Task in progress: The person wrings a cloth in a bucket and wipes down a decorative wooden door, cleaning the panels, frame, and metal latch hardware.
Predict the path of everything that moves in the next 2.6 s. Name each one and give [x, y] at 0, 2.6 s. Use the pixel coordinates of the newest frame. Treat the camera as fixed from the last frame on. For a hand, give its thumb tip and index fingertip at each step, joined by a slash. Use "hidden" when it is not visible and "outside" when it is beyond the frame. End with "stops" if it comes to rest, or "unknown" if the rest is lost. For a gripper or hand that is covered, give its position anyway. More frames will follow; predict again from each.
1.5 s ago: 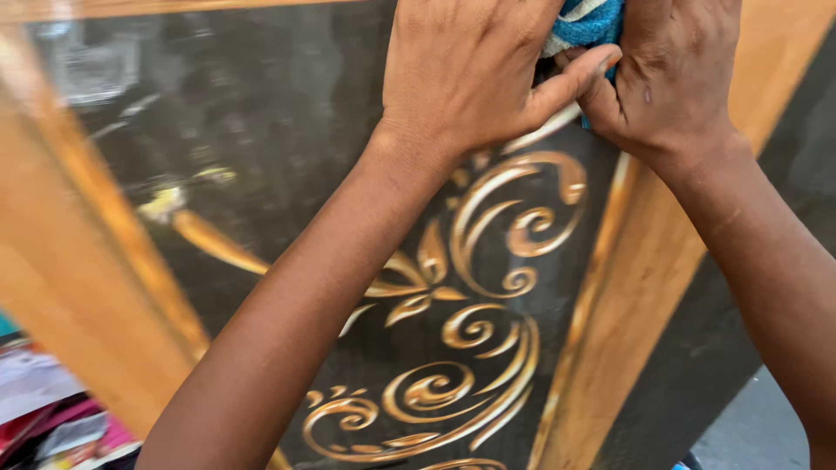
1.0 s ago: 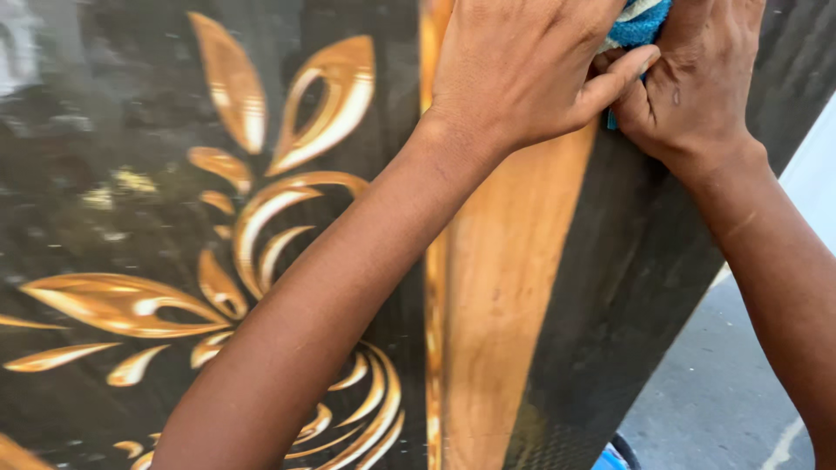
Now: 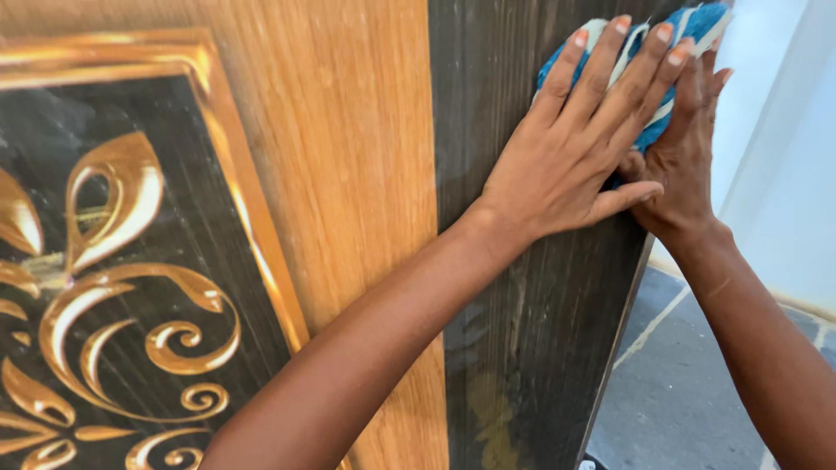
blue and white striped cloth: [640, 72] outside
right hand: [611, 155]/[688, 61] outside

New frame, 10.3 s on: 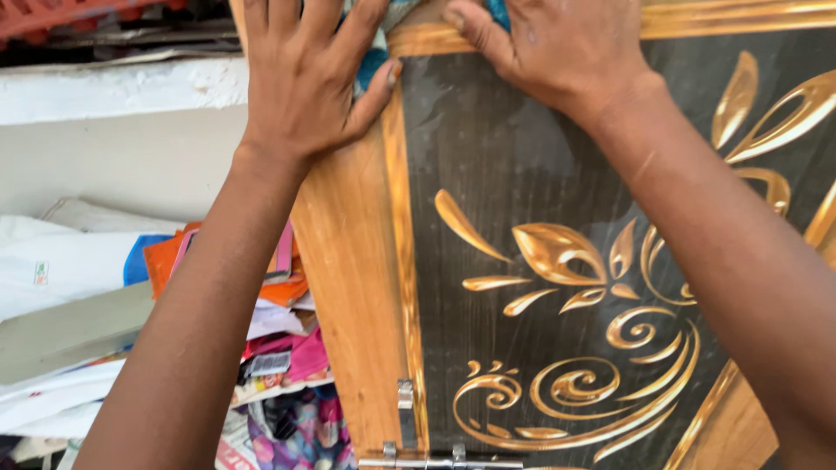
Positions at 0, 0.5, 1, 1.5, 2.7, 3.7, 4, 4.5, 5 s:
blue and white striped cloth: [405, 16] [352, 202] [365, 350] [355, 381] hidden hidden hidden hidden hidden
decorative wooden door: [575, 287] [575, 287] [575, 287] [575, 422] outside hidden hidden hidden hidden
left hand: [377, 72]/outside [365, 278]/[345, 226] [341, 317]/[314, 302] [335, 321]/[308, 287] outside unknown
right hand: [470, 19]/[499, 3] [367, 243]/[362, 168] [412, 404]/[394, 374] [419, 463]/[393, 418] unknown

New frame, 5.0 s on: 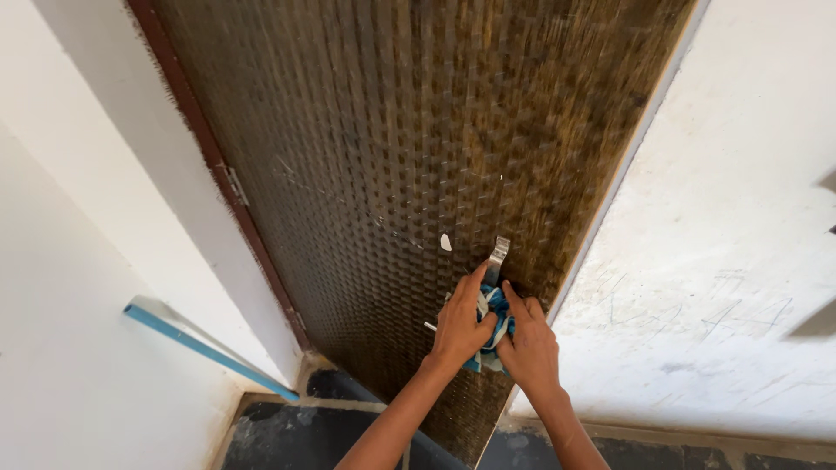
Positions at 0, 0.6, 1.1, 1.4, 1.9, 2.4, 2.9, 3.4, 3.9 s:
blue and white striped cloth: [492, 320] [498, 264] [508, 220] [511, 214] [512, 211] [511, 212] [509, 212] [492, 240] [436, 235]
decorative wooden door: [418, 189] [418, 161] [414, 134] [416, 126] [417, 131] [412, 131] [372, 60] stops
left hand: [490, 314]/[483, 263] [490, 259]/[470, 218] [499, 223]/[485, 187] [500, 221]/[487, 183] [502, 221]/[486, 183] [500, 222]/[486, 184] [500, 223]/[486, 182] [481, 216]/[478, 199] [422, 213]/[423, 182]
right hand: [509, 332]/[509, 284] [517, 258]/[526, 236] [530, 211]/[532, 196] [531, 212]/[531, 198] [527, 213]/[532, 196] [526, 214]/[534, 196] [523, 213]/[531, 203] [516, 242]/[517, 228] [485, 234]/[478, 236]

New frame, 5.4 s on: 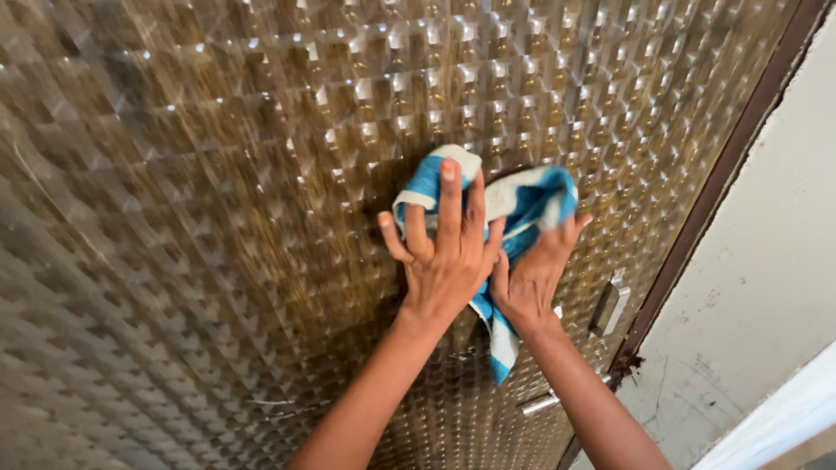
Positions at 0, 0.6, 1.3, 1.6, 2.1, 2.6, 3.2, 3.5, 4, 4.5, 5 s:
blue and white striped cloth: [499, 222] [454, 261] [371, 256] [416, 239] [543, 209] [660, 191] [687, 196] [635, 185] [492, 190] [280, 248] [129, 312]
left hand: [497, 211]/[473, 169] [456, 299]/[448, 252] [357, 266]/[342, 248] [410, 269]/[402, 212] [539, 228]/[546, 169] [659, 201]/[684, 152] [703, 238]/[708, 156] [631, 221]/[639, 155] [490, 229]/[481, 161] [280, 292]/[252, 223] [118, 346]/[77, 285]
right hand: [498, 244]/[549, 202] [456, 286]/[474, 245] [369, 278]/[404, 216] [413, 277]/[425, 238] [519, 243]/[569, 195] [620, 211]/[664, 167] [650, 197]/[699, 161] [598, 198]/[651, 157] [467, 210]/[511, 154] [273, 285]/[299, 210] [141, 342]/[143, 274]

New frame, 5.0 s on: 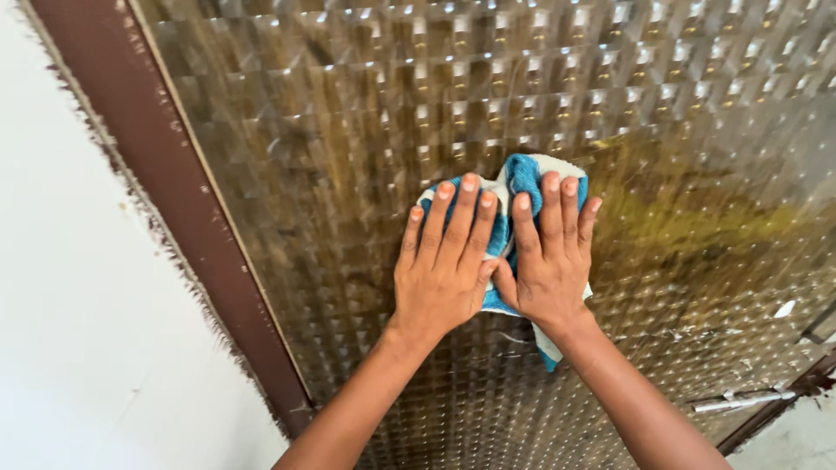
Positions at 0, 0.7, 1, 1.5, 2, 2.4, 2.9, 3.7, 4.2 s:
blue and white striped cloth: [507, 225] [357, 217] [364, 263] [322, 210] [302, 183] [288, 109] [329, 215] [377, 107] [448, 98]
left hand: [495, 252]/[488, 193] [317, 229]/[269, 188] [349, 294]/[310, 252] [334, 237]/[276, 168] [295, 214]/[240, 146] [274, 125]/[202, 42] [327, 227]/[269, 165] [375, 113]/[334, 26] [450, 109]/[418, 19]
right hand: [492, 255]/[523, 193] [359, 238]/[339, 184] [364, 286]/[335, 246] [326, 222]/[300, 165] [297, 201]/[267, 134] [276, 120]/[227, 31] [337, 229]/[298, 167] [385, 115]/[365, 29] [456, 107]/[453, 18]

